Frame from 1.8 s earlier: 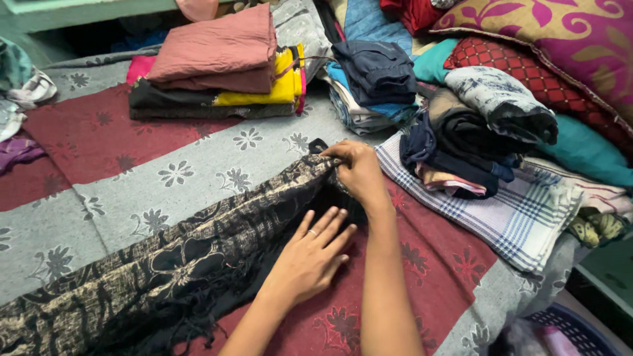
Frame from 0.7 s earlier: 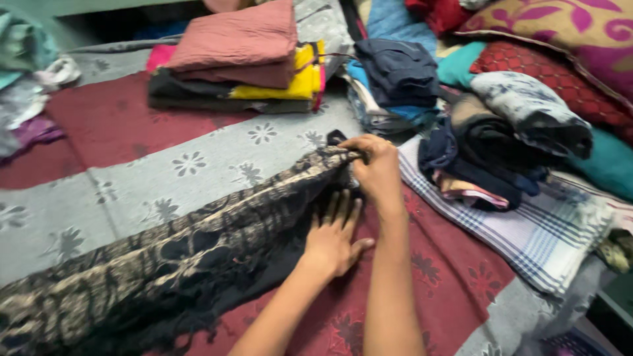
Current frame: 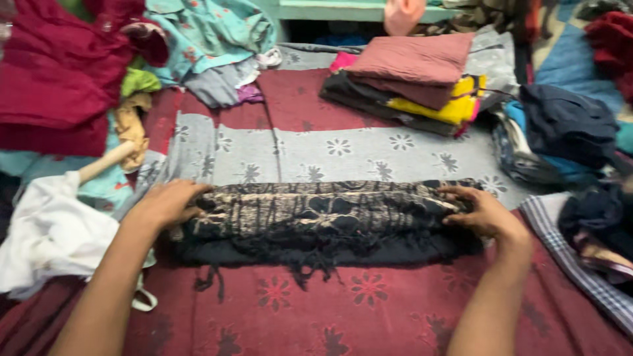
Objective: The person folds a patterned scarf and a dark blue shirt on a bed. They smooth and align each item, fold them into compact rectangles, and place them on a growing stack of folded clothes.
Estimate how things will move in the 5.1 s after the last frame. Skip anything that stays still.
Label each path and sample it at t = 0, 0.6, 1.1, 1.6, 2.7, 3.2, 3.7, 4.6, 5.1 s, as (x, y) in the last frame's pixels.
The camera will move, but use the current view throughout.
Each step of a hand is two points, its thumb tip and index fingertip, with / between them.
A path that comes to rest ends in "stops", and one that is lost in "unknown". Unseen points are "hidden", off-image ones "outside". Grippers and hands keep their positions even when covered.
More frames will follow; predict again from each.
black and beige patterned scarf: (324, 222) (321, 238) (314, 273) (312, 253) (327, 251) (335, 256) (329, 255) (332, 286) (325, 290)
left hand: (199, 214)/(211, 186) (146, 252)/(161, 237) (196, 279)/(197, 256) (234, 258)/(223, 223) (201, 260)/(216, 225) (209, 260)/(221, 234) (180, 269)/(198, 252) (136, 325)/(188, 290) (204, 272)/(189, 242)
right hand: (444, 223)/(437, 189) (482, 244)/(472, 235) (445, 265)/(427, 242) (375, 242)/(381, 215) (461, 254)/(438, 225) (473, 268)/(446, 243) (474, 281)/(459, 261) (522, 345)/(494, 315) (344, 284)/(332, 261)

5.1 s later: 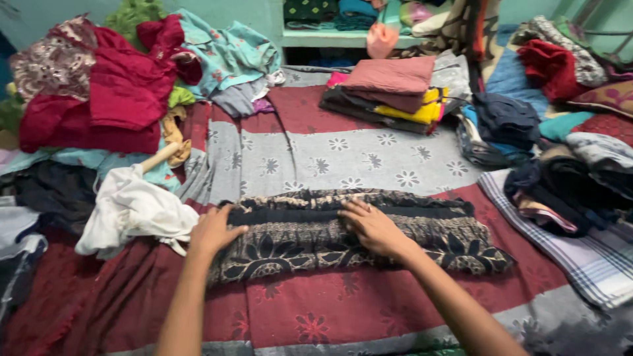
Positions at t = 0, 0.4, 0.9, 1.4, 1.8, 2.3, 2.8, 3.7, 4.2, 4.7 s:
black and beige patterned scarf: (336, 235) (335, 233) (340, 231) (344, 232) (351, 230) (336, 234) (339, 230) (345, 232) (340, 223) (346, 227)
left hand: (244, 230)/(230, 210) (253, 219)/(244, 202) (230, 197)/(227, 197) (271, 221)/(261, 199) (273, 220)/(259, 195) (299, 226)/(289, 205) (239, 243)/(232, 210) (379, 255)/(383, 228) (378, 256)/(387, 237) (358, 204)/(371, 191)
right hand: (350, 228)/(340, 211) (348, 205)/(348, 200) (356, 189)/(356, 189) (416, 203)/(417, 200) (463, 189)/(463, 191) (363, 203)/(363, 191) (431, 221)/(433, 199) (412, 269)/(385, 264) (467, 224)/(455, 204) (465, 200)/(440, 186)

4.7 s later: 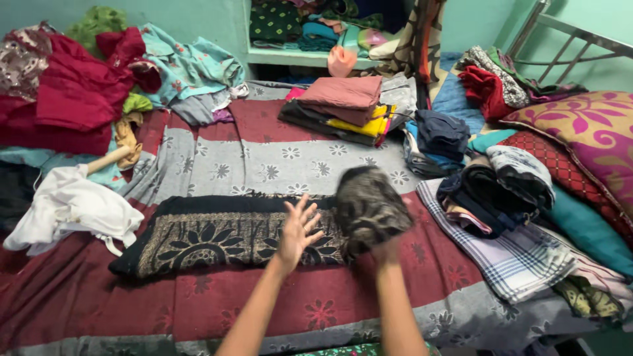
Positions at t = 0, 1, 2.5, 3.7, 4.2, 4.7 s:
black and beige patterned scarf: (282, 229) (237, 235) (253, 231) (275, 226) (274, 228) (267, 219)
left hand: (284, 205)/(305, 195) (202, 215)/(197, 209) (196, 216)/(189, 213) (270, 221)/(273, 194) (266, 209)/(267, 189) (254, 217)/(245, 183)
right hand: (391, 205)/(371, 192) (223, 227)/(233, 206) (255, 246)/(256, 224) (288, 258)/(284, 244) (288, 209)/(287, 183) (268, 176)/(265, 172)

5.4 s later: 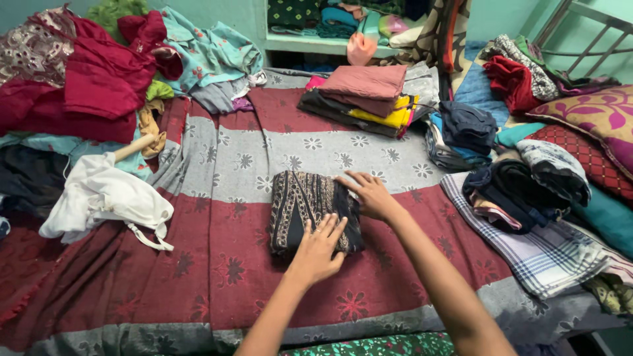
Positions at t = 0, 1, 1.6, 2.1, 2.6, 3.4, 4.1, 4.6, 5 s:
black and beige patterned scarf: (313, 211) (304, 209) (303, 222) (307, 209) (315, 194) (313, 139) (311, 176) (314, 181) (313, 184)
left hand: (338, 253)/(340, 215) (315, 220)/(295, 186) (312, 230)/(296, 194) (311, 224)/(296, 186) (281, 189)/(282, 180) (289, 168)/(286, 153) (311, 194)/(312, 170) (317, 206)/(313, 171) (317, 208)/(315, 168)
right hand: (359, 199)/(339, 175) (314, 200)/(316, 181) (308, 197)/(319, 176) (301, 204)/(303, 183) (328, 203)/(338, 173) (340, 189)/(341, 165) (307, 188)/(307, 165) (331, 193)/(351, 170) (329, 194)/(339, 176)

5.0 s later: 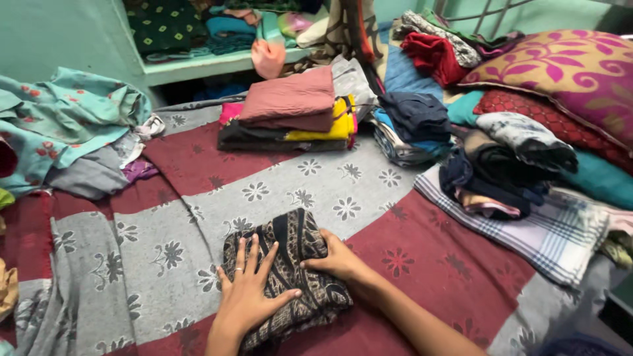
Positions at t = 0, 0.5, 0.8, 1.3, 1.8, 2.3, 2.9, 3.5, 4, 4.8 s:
black and beige patterned scarf: (287, 277) (287, 275) (290, 271) (299, 269) (424, 38) (416, 107) stops
left hand: (299, 296)/(275, 239) (298, 287)/(272, 237) (286, 272)/(262, 235) (240, 250)/(227, 227) (312, 288)/(305, 245) (314, 282)/(304, 242) (288, 261)/(263, 237) (118, 331)/(59, 323) outside outside
right hand: (305, 264)/(306, 233) (308, 255)/(319, 227) (310, 263)/(325, 242) (318, 248)/(313, 235) (443, 69)/(447, 35) (407, 136)/(404, 100) (280, 220)/(284, 185) (272, 248)/(267, 221) (211, 246)/(222, 222) (42, 163)/(49, 160)

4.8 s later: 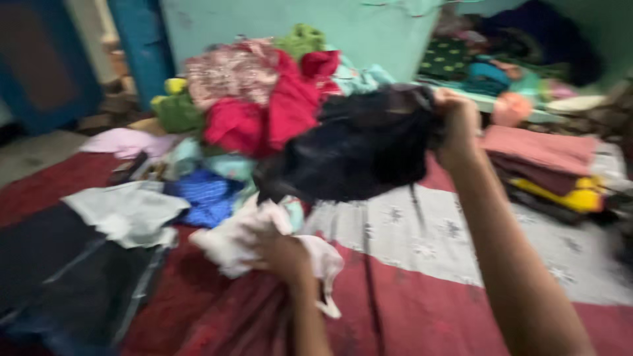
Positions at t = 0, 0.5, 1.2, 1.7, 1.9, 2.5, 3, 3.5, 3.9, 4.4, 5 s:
dark blue shirt: (351, 146) (510, 290) (473, 273) (512, 270) (487, 265) (525, 213) (449, 229) (463, 226) (458, 219) (462, 220) (467, 214)
white garment with straps: (255, 242) (303, 232) stops
left hand: (286, 228)/(269, 212) (416, 221)/(403, 206) (412, 198)/(410, 193) (492, 210)/(496, 233) (469, 197)/(468, 209) (465, 215)/(469, 206) (385, 205)/(368, 198) (397, 237)/(393, 191) (383, 215)/(385, 187) (434, 235)/(448, 228) (430, 203)/(433, 195)
right hand: (430, 109)/(434, 108) (559, 252)/(562, 241) (565, 250)/(559, 237) (577, 240)/(567, 217) (562, 257)/(545, 236) (563, 248)/(566, 231) (571, 242)/(567, 239) (545, 281)/(536, 256) (565, 235)/(564, 229) (543, 247)/(543, 233) (538, 249)/(538, 244)

